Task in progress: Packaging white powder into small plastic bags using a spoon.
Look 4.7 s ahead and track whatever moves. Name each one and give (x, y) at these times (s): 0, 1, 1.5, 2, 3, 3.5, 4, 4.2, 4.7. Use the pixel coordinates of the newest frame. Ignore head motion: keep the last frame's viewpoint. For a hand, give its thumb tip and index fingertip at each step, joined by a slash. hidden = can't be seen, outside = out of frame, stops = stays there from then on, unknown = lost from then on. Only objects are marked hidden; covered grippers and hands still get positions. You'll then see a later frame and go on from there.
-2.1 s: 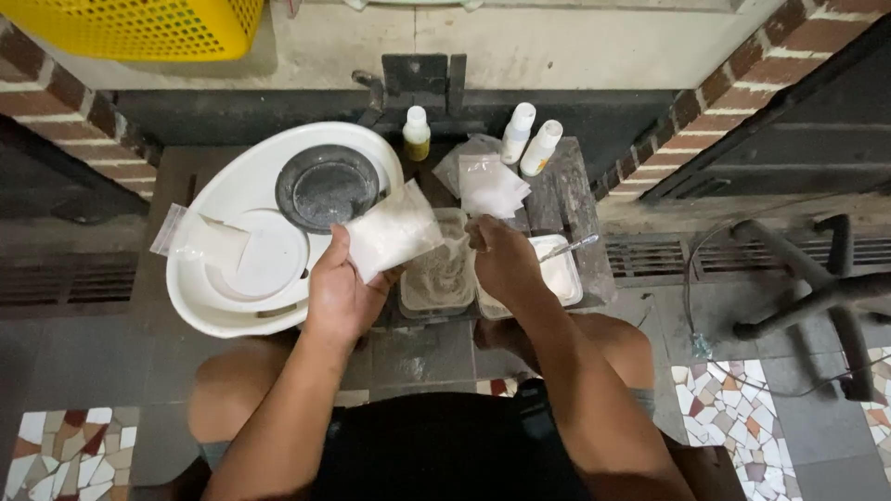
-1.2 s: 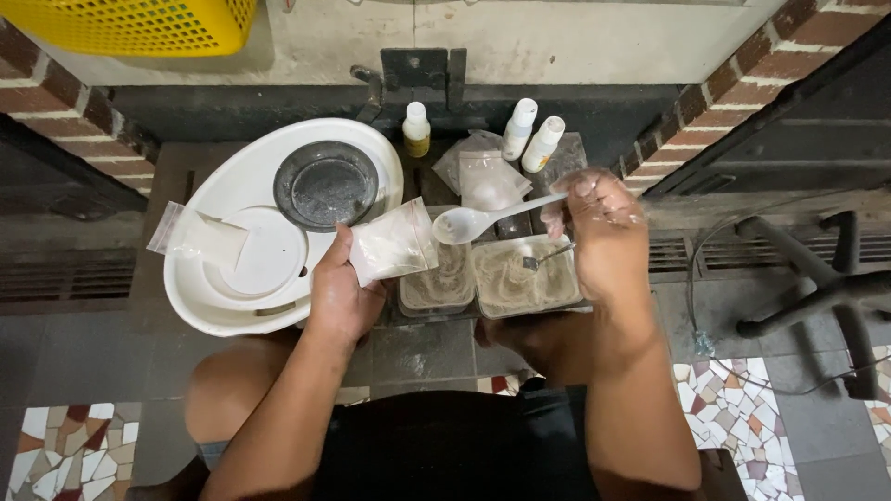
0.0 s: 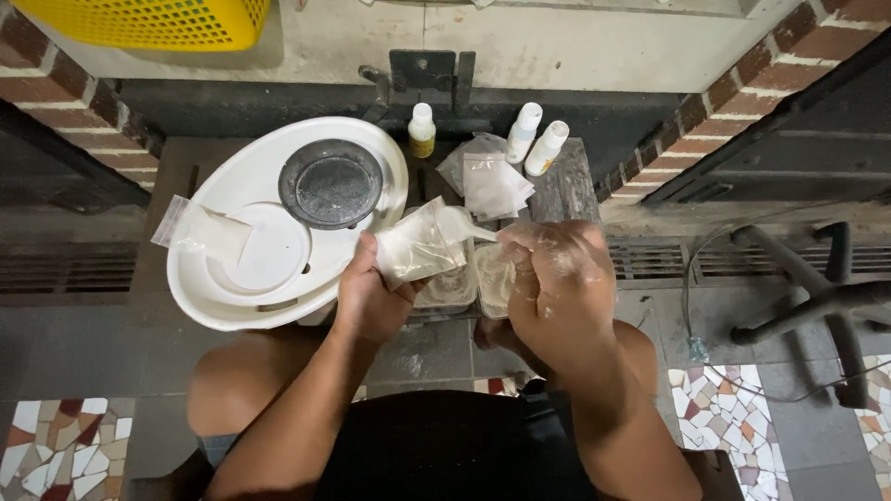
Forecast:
small zip bag of white powder: (419, 244) (392, 234) (390, 236) (389, 234) (402, 242) (409, 245) (401, 243) (389, 234) (379, 231)
white plastic spoon: (480, 232) (460, 232) (472, 227) (479, 221) (505, 212) (475, 236) (493, 226) (512, 208) (446, 244)
left hand: (357, 231)/(398, 230) (331, 222)/(375, 211) (332, 225)/(372, 216) (331, 223)/(374, 212) (348, 223)/(384, 221) (349, 229)/(385, 222) (345, 227)/(385, 221) (332, 222)/(370, 215) (321, 219)/(360, 210)
right hand: (522, 246)/(502, 243) (489, 234)/(469, 224) (494, 222)/(485, 214) (505, 203)/(496, 225) (576, 189)/(548, 198) (514, 249)/(505, 254) (567, 229)/(542, 227) (611, 208)/(573, 212) (463, 245)/(452, 243)

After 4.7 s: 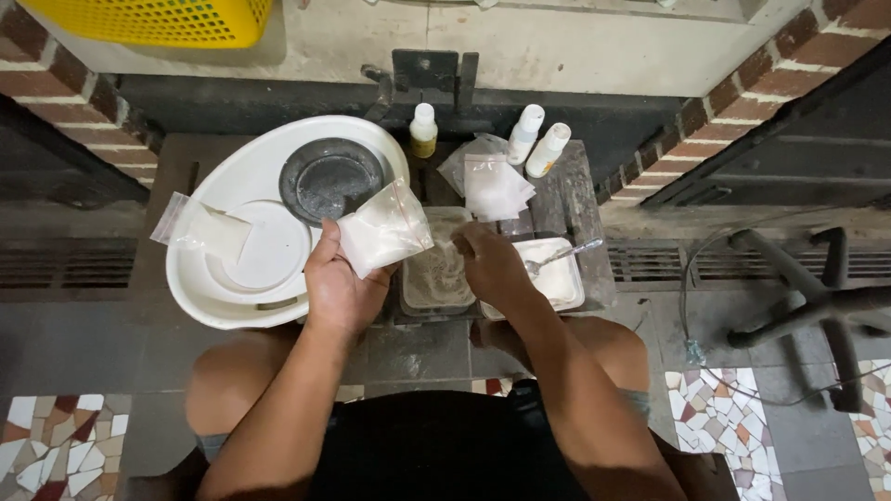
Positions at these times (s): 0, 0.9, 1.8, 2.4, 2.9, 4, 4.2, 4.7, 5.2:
small zip bag of white powder: (384, 230) (385, 227) (389, 231) (389, 231) (396, 236) (417, 248) (421, 250) (402, 238) (377, 223)
white plastic spoon: (450, 244) (451, 222) (473, 225) (476, 224) (527, 203) (496, 232) (481, 246) (501, 233) (461, 229)
left hand: (326, 216)/(365, 208) (326, 216)/(365, 208) (329, 216)/(369, 211) (329, 216)/(370, 208) (340, 221)/(379, 215) (360, 233)/(393, 231) (363, 234)/(399, 230) (351, 227)/(388, 222) (320, 212)/(358, 200)
right hand: (468, 245)/(456, 243) (466, 234)/(459, 232) (495, 236)/(480, 224) (505, 213)/(495, 213) (622, 181)/(581, 196) (540, 224)/(525, 235) (530, 260)/(527, 243) (584, 226)/(559, 234) (492, 226)/(477, 225)

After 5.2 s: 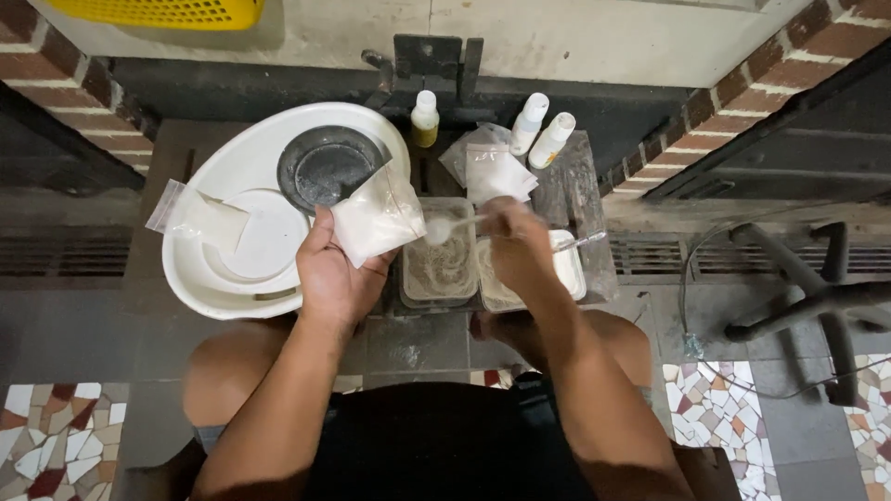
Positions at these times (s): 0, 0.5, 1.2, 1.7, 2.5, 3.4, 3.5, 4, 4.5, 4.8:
small zip bag of white powder: (379, 214) (379, 216) (382, 218) (383, 217) (382, 217) (391, 222) (395, 226) (402, 231) (417, 231) (422, 235)
white plastic spoon: (464, 221) (455, 228) (448, 229) (472, 221) (465, 228) (523, 198) (521, 200) (513, 206) (478, 228) (474, 238)
left hand: (320, 203)/(359, 190) (319, 203)/(358, 192) (322, 202)/(361, 196) (322, 205)/(360, 196) (323, 205)/(361, 198) (336, 208)/(374, 202) (339, 211)/(375, 205) (349, 214)/(382, 214) (358, 218)/(398, 214) (366, 214)/(412, 208)
right hand: (495, 218)/(480, 217) (490, 230)/(470, 223) (476, 223)/(459, 217) (497, 206)/(489, 209) (496, 237)/(474, 223) (596, 175)/(566, 187) (606, 177)/(576, 186) (589, 182)/(563, 192) (516, 243)/(500, 264) (521, 252)/(499, 262)

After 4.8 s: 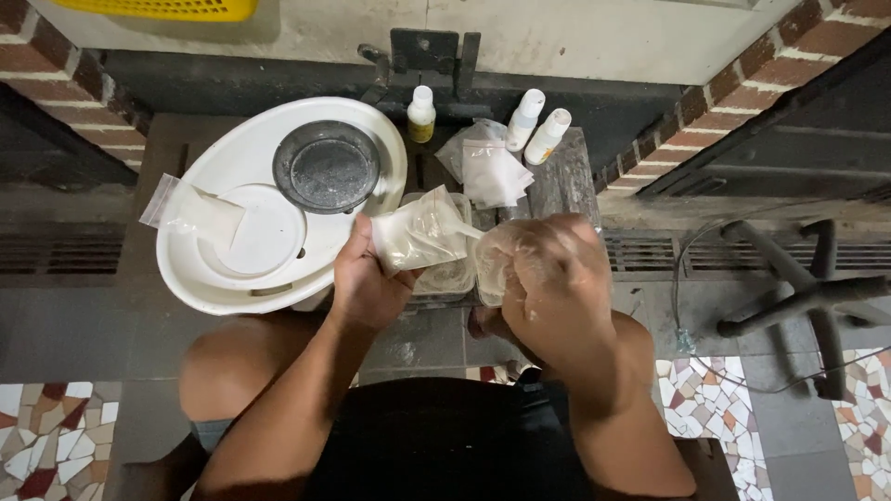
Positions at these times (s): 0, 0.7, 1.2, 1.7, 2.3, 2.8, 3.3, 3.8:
small zip bag of white powder: (418, 231) (410, 227) (398, 220) (393, 219) (406, 223) (434, 230) stops
white plastic spoon: (471, 231) (464, 230) (502, 201) (452, 229) hidden hidden hidden hidden
left hand: (362, 210)/(408, 203) (357, 212)/(397, 202) (344, 208)/(383, 198) (335, 205)/(376, 196) (348, 210)/(388, 207) (378, 218)/(414, 223) (390, 236)/(402, 240) (404, 223)/(434, 222)
right hand: (517, 245)/(496, 255) (513, 252)/(485, 253) (560, 224)/(553, 225) (469, 216)/(476, 200) (437, 242)/(448, 217) (436, 228)/(446, 225) (445, 227)/(452, 230) (451, 229)/(454, 224)

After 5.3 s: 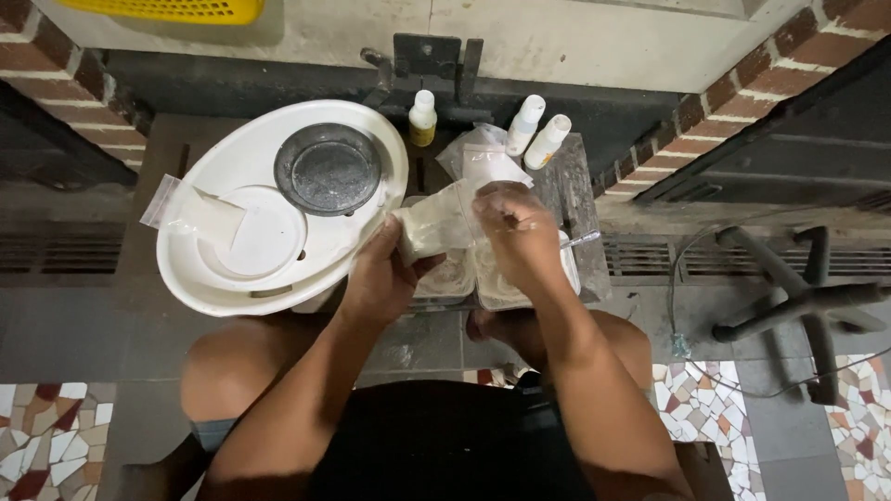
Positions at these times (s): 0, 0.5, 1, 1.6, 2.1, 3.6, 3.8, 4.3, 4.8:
small zip bag of white powder: (439, 223) (399, 208) (393, 205) (395, 209) (394, 215) (399, 222) (405, 222) (412, 222) (396, 218)
white plastic spoon: hidden (463, 227) (455, 219) (464, 218) (467, 220) (508, 197) (507, 197) (485, 215) (521, 189)
left hand: (392, 214)/(415, 208) (337, 198)/(373, 193) (329, 196)/(371, 192) (335, 195)/(372, 192) (338, 199)/(364, 203) (354, 196)/(376, 205) (355, 202)/(378, 209) (355, 206)/(394, 208) (340, 202)/(378, 202)
right hand: (480, 204)/(474, 212) (467, 217)/(478, 232) (467, 216)/(462, 215) (471, 210)/(473, 205) (476, 210)/(477, 203) (568, 174)/(554, 183) (556, 179)/(542, 187) (512, 220)/(508, 216) (594, 178)/(569, 184)

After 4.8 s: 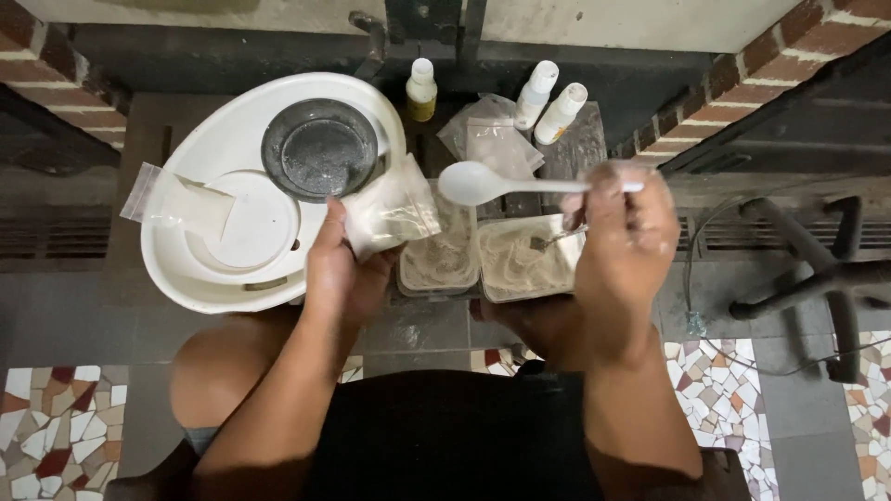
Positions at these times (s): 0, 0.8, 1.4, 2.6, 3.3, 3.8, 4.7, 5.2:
small zip bag of white powder: (390, 210) (383, 207) (383, 207) (395, 215) (425, 224) (414, 220) (389, 213) (390, 215)
white plastic spoon: (526, 185) (476, 199) (470, 198) (518, 186) (472, 225) (502, 210) (474, 198) (466, 203)
left hand: (326, 196)/(370, 193) (318, 194)/(362, 188) (322, 193)/(365, 188) (339, 197)/(379, 195) (368, 210)/(403, 211) (357, 202)/(397, 201) (335, 196)/(371, 200) (340, 188)/(375, 198)
right hand: (613, 174)/(582, 179) (500, 207)/(485, 193) (495, 194)/(486, 187) (590, 165)/(570, 174) (490, 243)/(481, 239) (552, 219)/(544, 229) (501, 199)/(489, 191) (488, 199)/(476, 194)

